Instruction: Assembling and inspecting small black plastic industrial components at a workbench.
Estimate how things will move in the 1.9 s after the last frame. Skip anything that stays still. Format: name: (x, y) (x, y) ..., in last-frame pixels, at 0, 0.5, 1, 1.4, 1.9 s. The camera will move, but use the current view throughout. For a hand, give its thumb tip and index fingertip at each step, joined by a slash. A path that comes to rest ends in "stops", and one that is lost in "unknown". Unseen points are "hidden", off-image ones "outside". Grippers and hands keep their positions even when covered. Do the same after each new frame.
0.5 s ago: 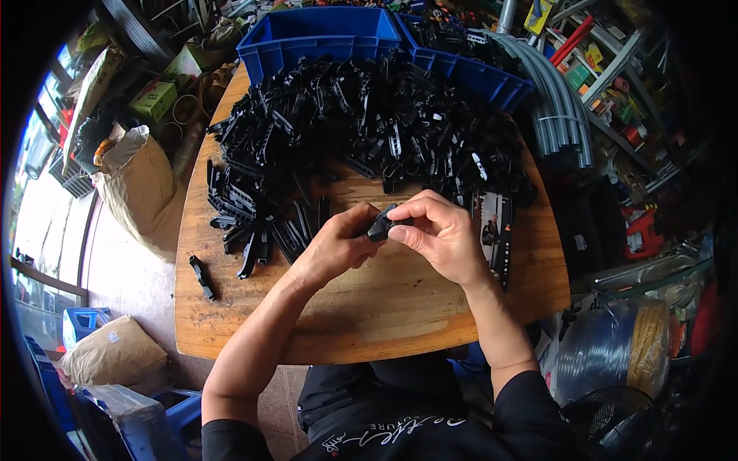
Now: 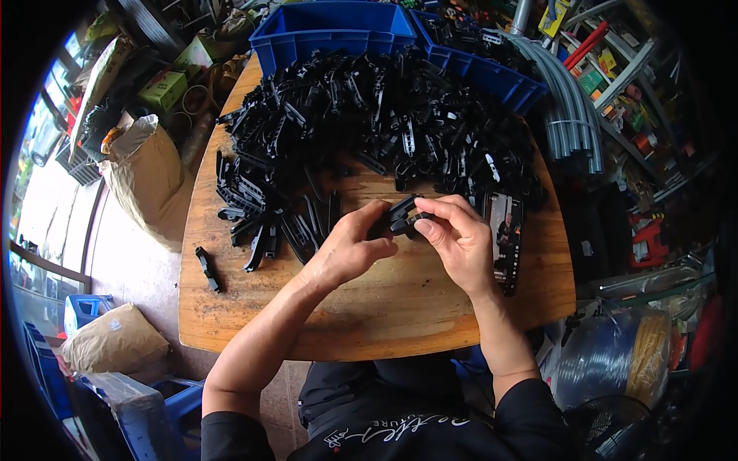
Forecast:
black plastic clip component: (398, 217) (405, 221) (409, 224) (419, 238) (358, 225)
left hand: (393, 247)/(393, 223) (404, 243)/(397, 221) (407, 246)/(397, 227) (420, 258)/(401, 249) (339, 226)/(339, 210)
right hand: (417, 227)/(415, 204) (412, 236)/(416, 217) (414, 231)/(428, 198) (424, 241)/(435, 236) (420, 236)/(411, 225)

